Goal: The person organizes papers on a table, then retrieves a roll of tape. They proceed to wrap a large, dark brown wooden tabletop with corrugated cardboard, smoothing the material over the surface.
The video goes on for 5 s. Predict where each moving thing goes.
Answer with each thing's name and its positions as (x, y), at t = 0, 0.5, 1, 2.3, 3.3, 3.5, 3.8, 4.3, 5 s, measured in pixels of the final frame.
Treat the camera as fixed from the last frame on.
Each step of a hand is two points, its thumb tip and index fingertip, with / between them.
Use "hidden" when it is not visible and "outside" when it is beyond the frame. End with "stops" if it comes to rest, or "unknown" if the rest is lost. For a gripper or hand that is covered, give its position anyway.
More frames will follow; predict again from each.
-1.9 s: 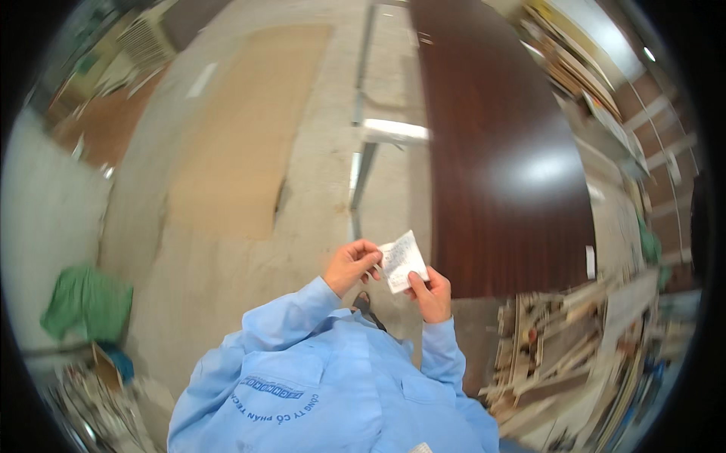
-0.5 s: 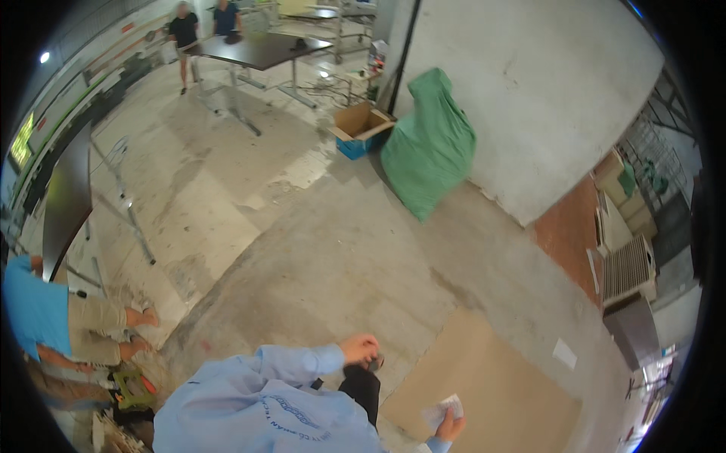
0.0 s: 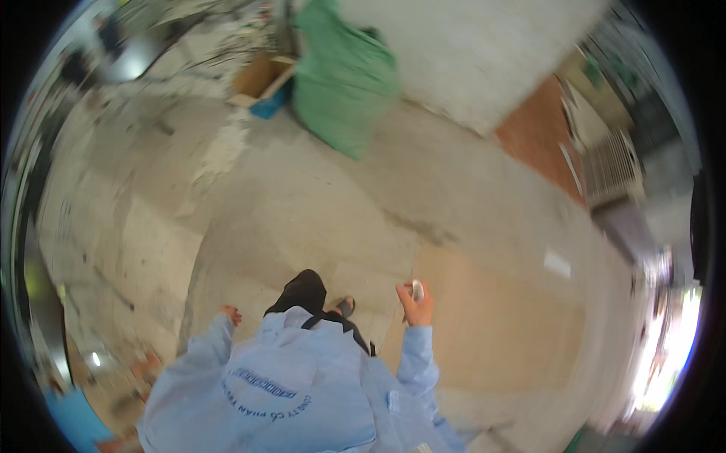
small white paper slips: (417, 291) (364, 204) hidden hidden hidden hidden hidden (125, 85) (118, 159)
orange tape dispenser with yellow tape roll: hidden (266, 9) (266, 9) (266, 9) (201, 0) outside (166, 0) (118, 85) (116, 153)
left hand: (236, 308)/(235, 308) (239, 239)/(241, 242) (194, 188)/(197, 191) (172, 36)/(166, 34) (165, 54)/(157, 57) (168, 48)/(158, 51) (149, 49)/(142, 52) (121, 94)/(128, 94) (127, 157)/(130, 166)
right hand: (401, 287)/(405, 289) (356, 195)/(358, 197) (319, 170)/(324, 176) (252, 16)/(257, 15) (252, 6)/(258, 5) outside (176, 10)/(178, 9) (130, 84)/(129, 89) (121, 151)/(120, 158)

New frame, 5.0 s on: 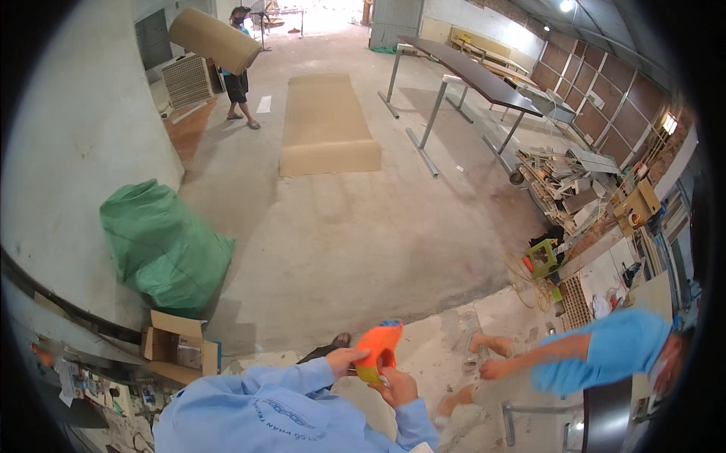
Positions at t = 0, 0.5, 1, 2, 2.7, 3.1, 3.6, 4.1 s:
small white paper slips: (383, 379) (466, 283) (507, 216) (554, 174) hidden hidden hidden hidden
orange tape dispenser with yellow tape roll: (377, 351) (454, 244) (507, 193) (555, 161) stops
left hand: (367, 349)/(374, 356) (440, 249)/(442, 263) (493, 200)/(493, 215) (475, 159)/(474, 162) (495, 163)/(492, 167) (497, 153)/(494, 156) (488, 174)/(483, 178) (567, 267)/(572, 273)
right hand: (370, 386)/(379, 375) (439, 284)/(444, 278) (500, 215)/(501, 216) (552, 177)/(554, 177) (551, 171)/(554, 171) (519, 160)/(515, 158) (473, 152)/(466, 157) (457, 198)/(452, 202)

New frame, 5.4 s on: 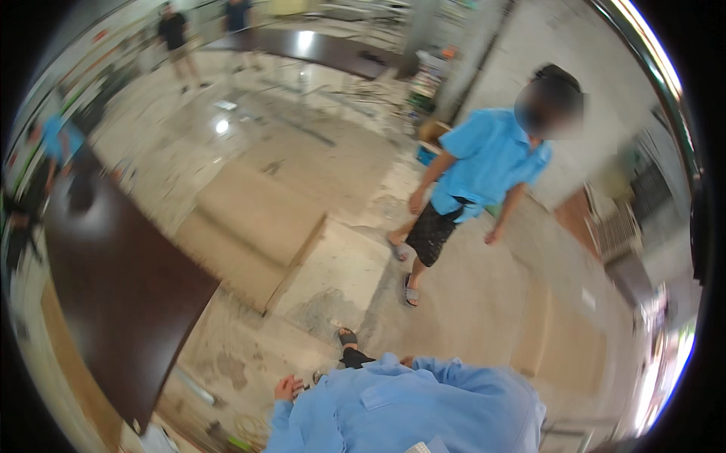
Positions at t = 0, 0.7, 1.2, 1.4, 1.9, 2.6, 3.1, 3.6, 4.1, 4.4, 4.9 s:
small white paper slips: hidden (452, 428) outside outside outside (573, 451) hidden hidden hidden hidden hidden
left hand: (291, 376)/(292, 373) (363, 352)/(364, 347) (519, 445)/(514, 446) outside outside (593, 430)/(586, 434) (585, 422)/(579, 423) (586, 432)/(584, 432) (592, 436)/(590, 436) (590, 442)/(587, 442) (592, 398)/(589, 395)
right hand: (391, 374)/(390, 371) (462, 426)/(465, 424) outside outside outside outside/(575, 450) (587, 417)/(585, 417) (600, 422)/(603, 417) (586, 435)/(585, 434) (582, 452)/(582, 450) (601, 446)/(606, 441)

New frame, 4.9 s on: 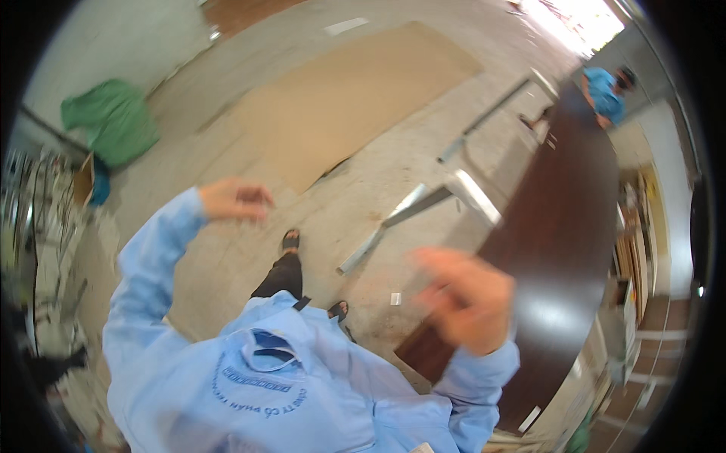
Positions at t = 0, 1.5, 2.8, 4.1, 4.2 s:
long corrugated cardboard sheet: (352, 96) (319, 57) outside hidden hidden
left hand: (261, 216)/(268, 207) (257, 155)/(265, 168) unknown
right hand: (426, 293)/(426, 271) (347, 107)/(348, 109) (372, 298)/(369, 292) (477, 438)/(477, 428) (491, 440)/(492, 429)

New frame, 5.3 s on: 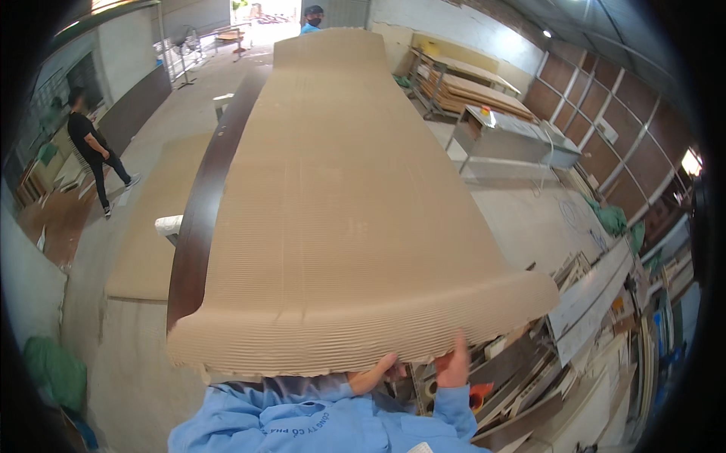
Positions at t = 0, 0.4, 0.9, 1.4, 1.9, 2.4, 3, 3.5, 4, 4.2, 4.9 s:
long corrugated cardboard sheet: (346, 170) (389, 208) (440, 212) (450, 205) (456, 185) (482, 195) (473, 202) (437, 234) (446, 241) (447, 237) (454, 238)
large dark brown wooden tabletop: (216, 181) (216, 181) (330, 184) (341, 175) (332, 175) (339, 179) (335, 180) (322, 200) stops
left hand: (394, 356)/(404, 360) (377, 368)/(387, 365) (369, 332)/(379, 333) (443, 319)/(439, 315) (370, 331)/(383, 341) (365, 316)/(377, 326) (379, 308)/(394, 319) (374, 313)/(387, 323) (331, 369)/(341, 381) (258, 370)/(271, 377) (286, 319)/(299, 325)
right hand: (456, 333)/(452, 322) (505, 326)/(503, 321) (564, 306)/(558, 309) (544, 313)/(539, 315) (571, 301)/(570, 297) (568, 291)/(566, 290) (501, 335)/(506, 327) (339, 367)/(335, 360) (332, 369)/(323, 366) (336, 369)/(325, 367) (376, 359)/(372, 355)

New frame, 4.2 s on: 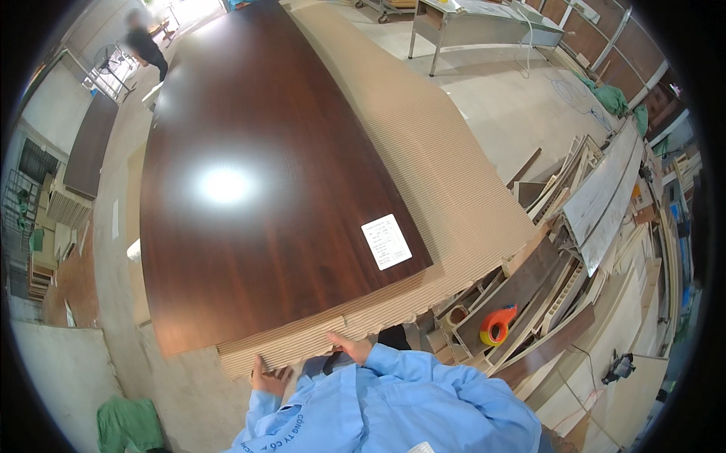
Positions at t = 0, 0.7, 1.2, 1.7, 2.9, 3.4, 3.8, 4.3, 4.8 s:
long corrugated cardboard sheet: (420, 147) (426, 148) (441, 180) (438, 191) (425, 159) (441, 175) (441, 174) (432, 169) (424, 141)
large dark brown wooden tabletop: (259, 159) (263, 154) (276, 161) (279, 169) (265, 165) (265, 165) (275, 168) (274, 157) (267, 146)
left hand: (260, 355)/(276, 355) (259, 301)/(280, 297) (261, 289)/(277, 293) (251, 290)/(264, 292) (266, 339)/(289, 331) (269, 313)/(298, 312) (264, 288)/(280, 290) (277, 301)/(286, 302) (287, 314)/(289, 301)
right hand: (330, 334)/(321, 333) (370, 313)/(367, 307) (339, 329)/(332, 324) (330, 339)/(322, 334) (311, 300)/(301, 314) (346, 333)/(339, 339) (340, 336)/(331, 343) (330, 340)/(323, 343) (305, 292)/(300, 307)

